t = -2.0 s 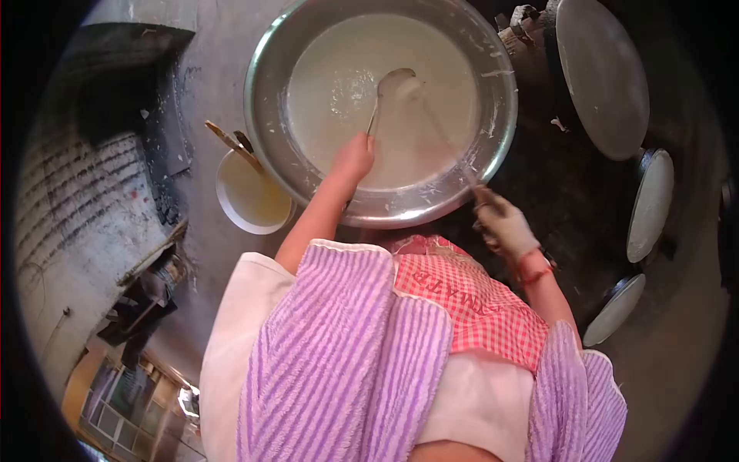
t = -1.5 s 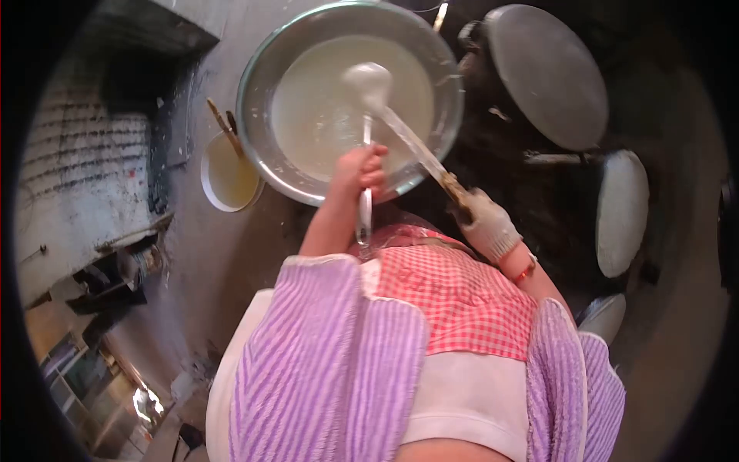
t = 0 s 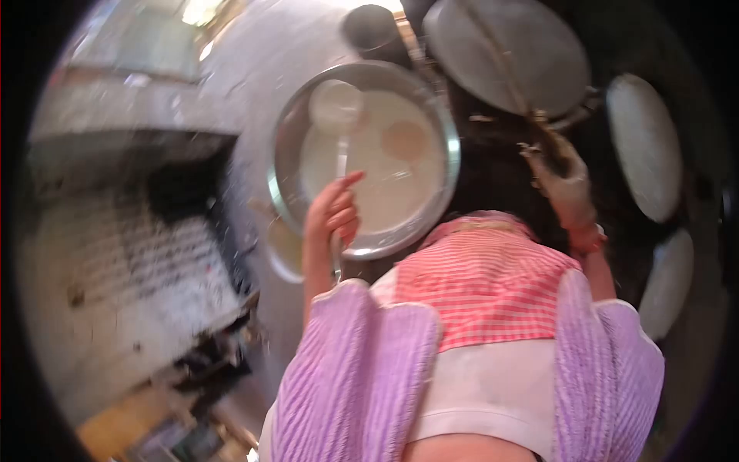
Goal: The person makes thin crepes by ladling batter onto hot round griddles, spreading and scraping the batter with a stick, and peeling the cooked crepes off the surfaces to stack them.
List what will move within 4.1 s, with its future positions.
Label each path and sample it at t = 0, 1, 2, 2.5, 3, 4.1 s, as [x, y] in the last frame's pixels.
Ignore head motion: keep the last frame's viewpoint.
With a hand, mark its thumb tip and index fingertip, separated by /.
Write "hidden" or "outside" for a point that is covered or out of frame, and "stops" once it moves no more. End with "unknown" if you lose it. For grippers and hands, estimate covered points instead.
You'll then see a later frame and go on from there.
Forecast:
metal ladle: [342, 162] [513, 16] [328, 147] [341, 162] [353, 223] [404, 78]
long flat wooden spreader stick: [520, 92] [576, 57] [528, 30] [570, 47] [536, 26] [552, 45]
left hand: [334, 181]/[361, 173] [524, 15]/[516, 7] [342, 154]/[350, 148] [358, 170]/[366, 160] [366, 227]/[372, 214] [414, 113]/[398, 91]
right hand: [529, 154]/[535, 129] [582, 102]/[579, 89] [547, 64]/[547, 58] [581, 82]/[579, 75] [564, 59]/[553, 49] [588, 68]/[579, 57]

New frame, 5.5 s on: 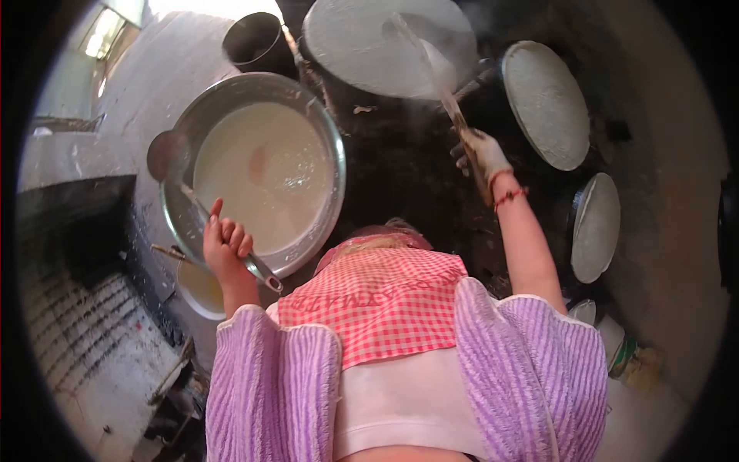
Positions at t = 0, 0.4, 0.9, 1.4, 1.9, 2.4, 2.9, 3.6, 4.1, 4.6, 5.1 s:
metal ladle: [206, 211] [219, 185] [274, 152] [224, 188] [340, 85] [445, 109] [259, 85] [213, 222] [530, 347] [590, 369] [578, 387]
long flat wooden spreader stick: [445, 98] [431, 109] [506, 69] [474, 70] [451, 69] [434, 110] [398, 98] [463, 200] [519, 392] [530, 400] [462, 460]
thin round crepe: hidden hidden hidden hidden hidden hidden hidden hidden [503, 428] [510, 427] [508, 455]
left hand: [212, 216]/[220, 199] [231, 192]/[238, 169] [283, 166]/[290, 144] [236, 197]/[243, 179] [349, 87]/[353, 83] [445, 95]/[449, 99] [245, 92]/[286, 73] [208, 226]/[227, 212] [525, 346]/[523, 350] [594, 367]/[585, 369] [575, 387]/[569, 386]
right hand: [460, 128]/[455, 134] [461, 152]/[469, 158] [516, 96]/[509, 90] [473, 101]/[473, 96] [464, 91]/[458, 82] [445, 125]/[437, 113] [419, 130]/[415, 118] [460, 270]/[466, 252] [494, 397]/[497, 398] [499, 416]/[507, 413] outside

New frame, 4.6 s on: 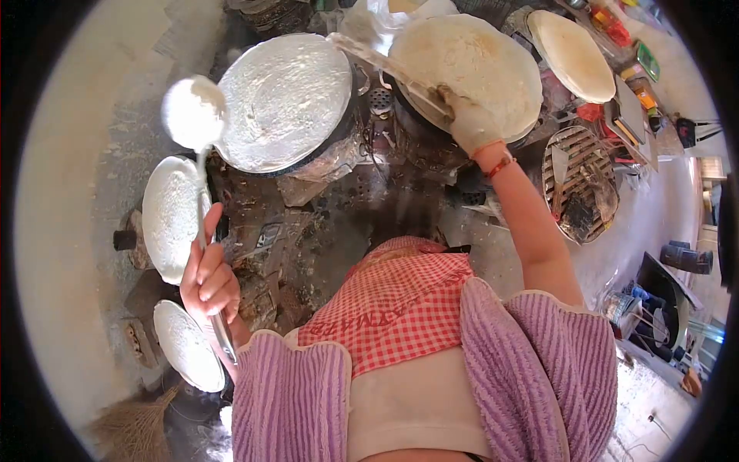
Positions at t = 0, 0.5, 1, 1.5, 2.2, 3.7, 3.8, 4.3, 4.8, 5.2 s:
metal ladle: [204, 208] [246, 137] [483, 48] [533, 54] [442, 70] [311, 196] [319, 208] [308, 203] [292, 160] [362, 111]
long flat wooden spreader stick: [393, 72] [571, 75] [642, 98] [632, 90] [527, 84] [521, 63] [492, 58] [485, 59] [485, 68] [483, 82]
thin round crepe: [464, 79] [523, 22] [580, 52] [573, 58] stops
left hand: [192, 245]/[216, 207] [249, 170]/[270, 141] [470, 56]/[492, 62] [528, 49]/[540, 64] [455, 60]/[443, 56] [338, 207]/[337, 192] [347, 218]/[344, 201] [334, 211]/[331, 195] [316, 169]/[320, 156] [376, 150]/[359, 133]
right hand: [457, 111]/[443, 93] outside [621, 85]/[618, 85] [616, 101]/[621, 104] [529, 125]/[530, 115] [534, 96]/[526, 89] [514, 93]/[503, 84] [523, 82]/[510, 71] [535, 96]/[520, 86] [533, 108]/[521, 99]

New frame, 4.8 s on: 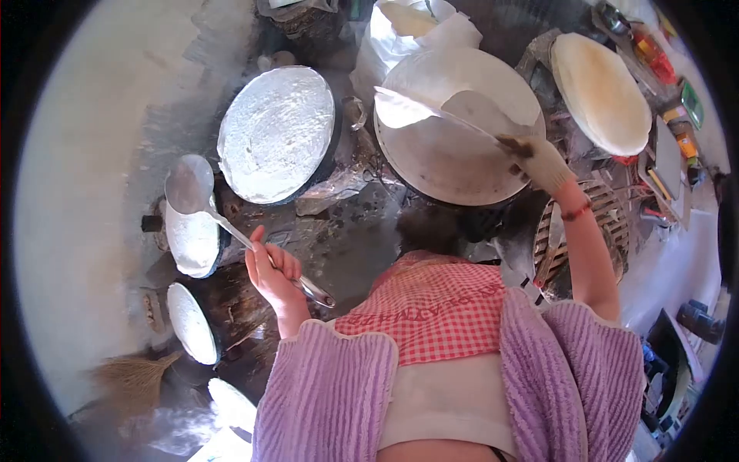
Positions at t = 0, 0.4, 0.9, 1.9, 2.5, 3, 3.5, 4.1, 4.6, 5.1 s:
metal ladle: [237, 233] [317, 174] [369, 206] [232, 294] [288, 282] [332, 286] [342, 262] [387, 197] [384, 222] [403, 241]
long flat wooden spreader stick: [460, 122] [457, 138] [458, 175] [466, 220] [530, 177] [530, 137] [506, 164] [517, 183] [492, 164] [492, 175]
left hand: [252, 243]/[262, 228] [323, 214]/[315, 193] [371, 247]/[364, 219] [234, 298]/[239, 284] [298, 290]/[299, 274] [342, 294]/[343, 276] [335, 269]/[355, 255] [386, 192]/[417, 186] [377, 231]/[399, 215] [394, 255]/[420, 230]
right hand: [516, 159]/[503, 144] [512, 173]/[502, 159] [498, 216]/[493, 195] [471, 254]/[463, 252] [539, 213]/[541, 212] [547, 165]/[543, 171] [518, 197]/[521, 181] [514, 209]/[519, 196] [511, 206]/[507, 191] [528, 211]/[518, 192]

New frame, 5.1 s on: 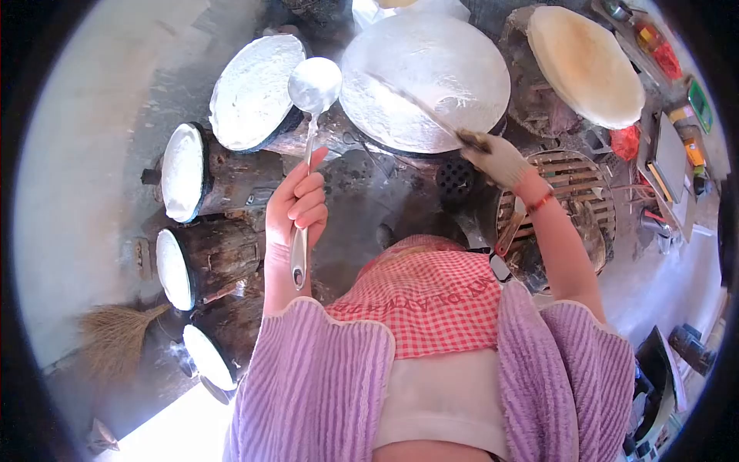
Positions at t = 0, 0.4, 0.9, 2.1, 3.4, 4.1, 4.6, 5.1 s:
metal ladle: [308, 156] [338, 149] [329, 163] [180, 294] [140, 306] [155, 309] [170, 321] [189, 305]
long flat wooden spreader stick: [430, 115] [446, 153] [392, 169] [222, 184] [161, 138] [166, 121] [124, 143] [199, 16]
thin round crepe: [182, 172] [182, 172] [182, 172] [182, 172] [182, 172] [184, 172] [150, 192] [250, 119]
left hand: [299, 168]/[327, 149] [334, 145]/[354, 143] [332, 144]/[330, 155] [179, 298]/[183, 285] [143, 319]/[143, 304] [154, 321]/[155, 307] [172, 331]/[172, 317] [190, 314]/[193, 302]
right hand: [469, 154]/[462, 137] [467, 214]/[469, 194] [392, 183]/[400, 167] [251, 220]/[252, 202] [176, 158]/[179, 150] [171, 131]/[167, 125] [131, 158]/[133, 142] [212, 57]/[237, 27]

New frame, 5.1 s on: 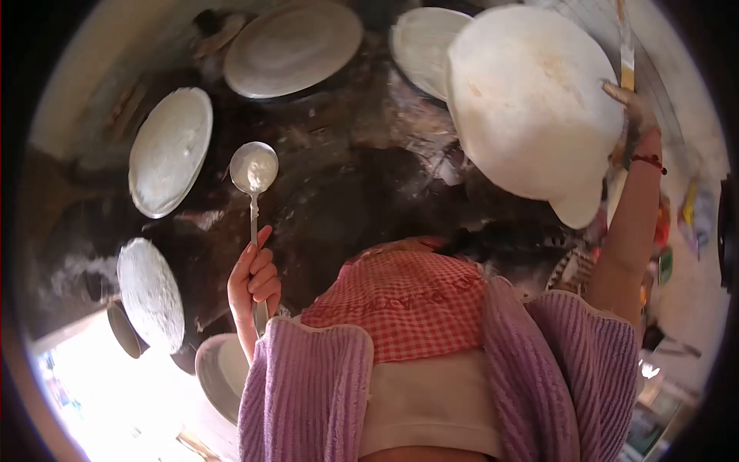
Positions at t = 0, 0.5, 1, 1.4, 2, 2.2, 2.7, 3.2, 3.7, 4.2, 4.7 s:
metal ladle: [254, 229] [486, 198] [556, 173] [558, 173] [370, 190] [319, 198] [307, 204] [326, 198] [309, 213] [158, 210] [177, 196]
long flat wooden spreader stick: [627, 64] [714, 191] [620, 196] [622, 168] [484, 94] [467, 89] [461, 58] [494, 137] [495, 83] [346, 129] [212, 156]
thin round crepe: [533, 106] [673, 207] [640, 214] [633, 206] stops
left hand: [249, 247]/[267, 228] [473, 210]/[495, 200] [555, 182]/[559, 179] [553, 175]/[562, 169] [356, 208]/[382, 187] [306, 215]/[333, 194] [293, 226]/[318, 203] [311, 218]/[338, 193] [280, 238]/[319, 203] [158, 213]/[168, 196] [182, 196]/[189, 190]
right hand: [607, 83]/[609, 79] [702, 199]/[705, 192] [626, 228]/[630, 218] [617, 219]/[622, 206] [486, 115]/[486, 104] [471, 101]/[469, 91] [477, 80]/[480, 80] [514, 174]/[502, 170] [498, 109]/[496, 103] [377, 172]/[372, 153] [244, 183]/[245, 168]

